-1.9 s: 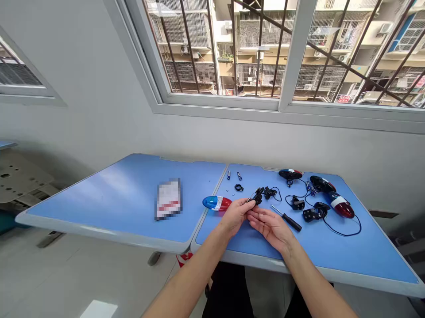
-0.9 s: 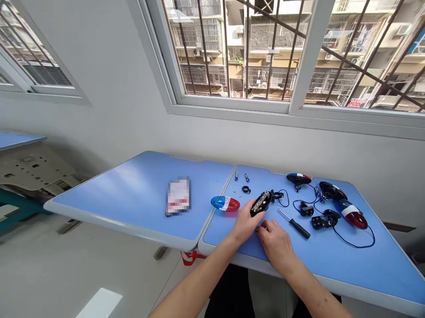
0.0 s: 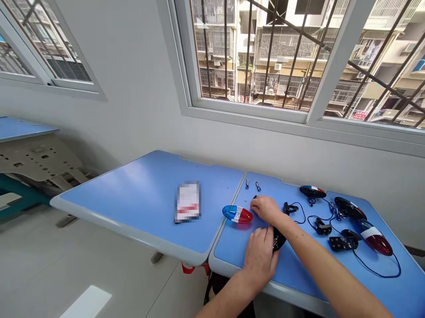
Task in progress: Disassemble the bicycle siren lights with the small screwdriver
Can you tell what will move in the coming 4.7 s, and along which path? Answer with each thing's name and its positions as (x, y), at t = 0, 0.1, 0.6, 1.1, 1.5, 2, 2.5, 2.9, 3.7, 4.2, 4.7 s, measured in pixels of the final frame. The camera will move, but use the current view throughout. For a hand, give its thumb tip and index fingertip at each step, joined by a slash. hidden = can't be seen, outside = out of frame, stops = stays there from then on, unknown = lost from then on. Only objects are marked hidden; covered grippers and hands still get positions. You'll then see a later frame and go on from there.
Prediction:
opened black siren base: (278, 238) (277, 239) (279, 233) (280, 228) (281, 227) (280, 183) (269, 172) (268, 173) (270, 175) (267, 177) (267, 177)
black wired siren button: (290, 208) (290, 208) (290, 211) (290, 214) (289, 212) (299, 183) (279, 180) (277, 185) stops
left hand: (275, 250)/(274, 227) (276, 250)/(275, 227) (274, 247)/(275, 225) (276, 244)/(276, 220) (278, 243)/(278, 222) (278, 197)/(280, 188) (270, 180)/(269, 175) (268, 185)/(267, 176) (268, 186)/(270, 176) (280, 202)/(289, 190) (283, 235)/(296, 227)
right hand: (254, 205)/(250, 211) (254, 205)/(251, 210) (267, 199)/(258, 197) (292, 215)/(284, 204) (296, 219)/(289, 212) (299, 188)/(297, 185) (282, 183)/(281, 180) (279, 190)/(280, 187) (280, 194)/(280, 191) (304, 206)/(299, 197) (324, 243)/(310, 233)

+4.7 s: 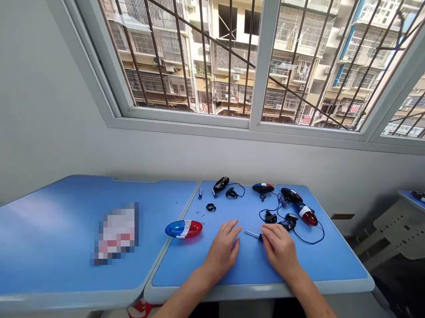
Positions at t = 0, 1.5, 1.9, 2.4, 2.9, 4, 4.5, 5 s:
assembled siren light with ring clamp: (263, 188) (264, 188) (256, 194) (235, 219) (231, 228) (230, 226) (230, 230) (231, 232)
small black-handled screwdriver: (260, 237) (260, 237) (260, 237) (260, 237) (260, 237) (265, 237) (266, 230) (262, 231)
left hand: (234, 238)/(246, 227) (262, 194)/(263, 188) (254, 202)/(255, 195) (234, 229)/(236, 219) (229, 233)/(236, 221) (230, 234)/(235, 216) (229, 234)/(237, 217) (235, 230)/(238, 218)
right hand: (265, 234)/(254, 228) (274, 222)/(267, 215) (275, 222)/(270, 216) (275, 221)/(271, 215) (267, 217)/(263, 209) (271, 238)/(264, 232) (267, 230)/(264, 233) (261, 232)/(259, 229)

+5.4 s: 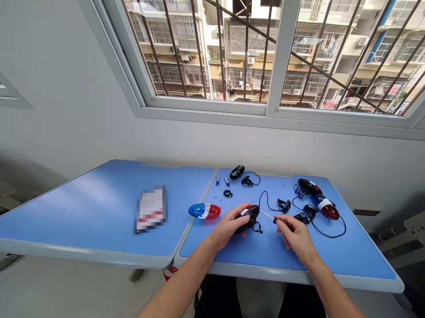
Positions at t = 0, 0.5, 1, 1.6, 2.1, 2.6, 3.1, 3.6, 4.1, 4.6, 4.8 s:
assembled siren light with ring clamp: (247, 218) (247, 218) (247, 217) (248, 215) (248, 214) (248, 215) (243, 210) (245, 210) (246, 211) stops
small black-handled screwdriver: (276, 220) (275, 221) (273, 221) (272, 221) (271, 220) (271, 220) (277, 223) (281, 223) (277, 229) (275, 231) (273, 233)
left hand: (252, 216)/(253, 205) (251, 218)/(253, 205) (251, 218)/(252, 205) (252, 220)/(253, 203) (251, 217)/(256, 203) (248, 228)/(256, 203) (248, 219)/(249, 197) (249, 219)/(250, 197) (252, 221)/(251, 198) (248, 222)/(253, 199) (247, 224)/(253, 201)
right hand: (276, 221)/(273, 219) (276, 222)/(273, 220) (275, 219)/(271, 221) (270, 222)/(268, 218) (269, 220)/(266, 217) (270, 221)/(268, 220) (277, 224)/(273, 221) (281, 228)/(276, 222) (277, 231)/(271, 225) (274, 232)/(270, 228) (275, 228)/(269, 232)

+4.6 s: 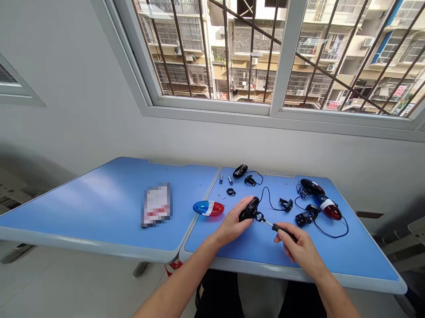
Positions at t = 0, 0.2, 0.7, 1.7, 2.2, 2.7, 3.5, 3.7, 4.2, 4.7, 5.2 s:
right hand: (277, 230)/(272, 227) (278, 226)/(271, 230) (277, 227)/(277, 246) (275, 232)/(267, 232) (275, 224)/(270, 225) (272, 231)/(266, 223) (271, 225)/(268, 220) (274, 224)/(272, 230) (275, 223)/(272, 227) (273, 224)/(270, 229) (271, 233)/(266, 227)

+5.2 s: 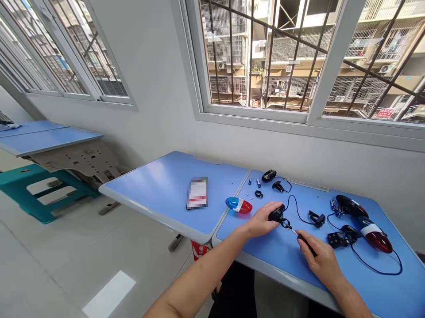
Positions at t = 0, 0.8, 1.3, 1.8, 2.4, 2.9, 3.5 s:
right hand: (299, 242)/(293, 234) (298, 232)/(295, 243) (298, 239)/(295, 234) (297, 237)/(294, 230) (292, 235)/(294, 246) (293, 233)/(291, 238) (297, 238)/(294, 235)

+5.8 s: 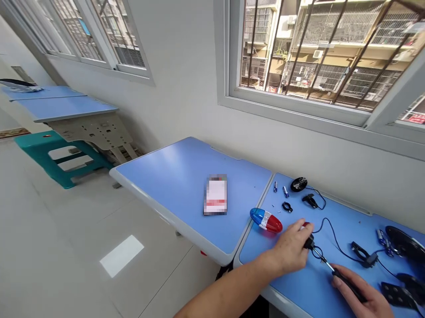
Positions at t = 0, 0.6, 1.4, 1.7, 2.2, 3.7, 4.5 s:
assembled siren light with ring clamp: (307, 239) (318, 243) (319, 243) (316, 240) (313, 237) (315, 239) (310, 235)
small black-handled screwdriver: (339, 276) (351, 279) (356, 282) (356, 276) (347, 271) (350, 274) (348, 269)
left hand: (308, 255)/(317, 228) (315, 254)/(326, 228) (317, 252)/(326, 227) (313, 250)/(324, 225) (313, 248)/(321, 224) (314, 249)/(322, 225) (308, 243)/(315, 219)
right hand: (335, 285)/(332, 270) (353, 274)/(342, 287) (357, 269)/(348, 289) (352, 272)/(342, 270) (348, 275)/(336, 263) (352, 272)/(338, 270) (347, 273)/(339, 264)

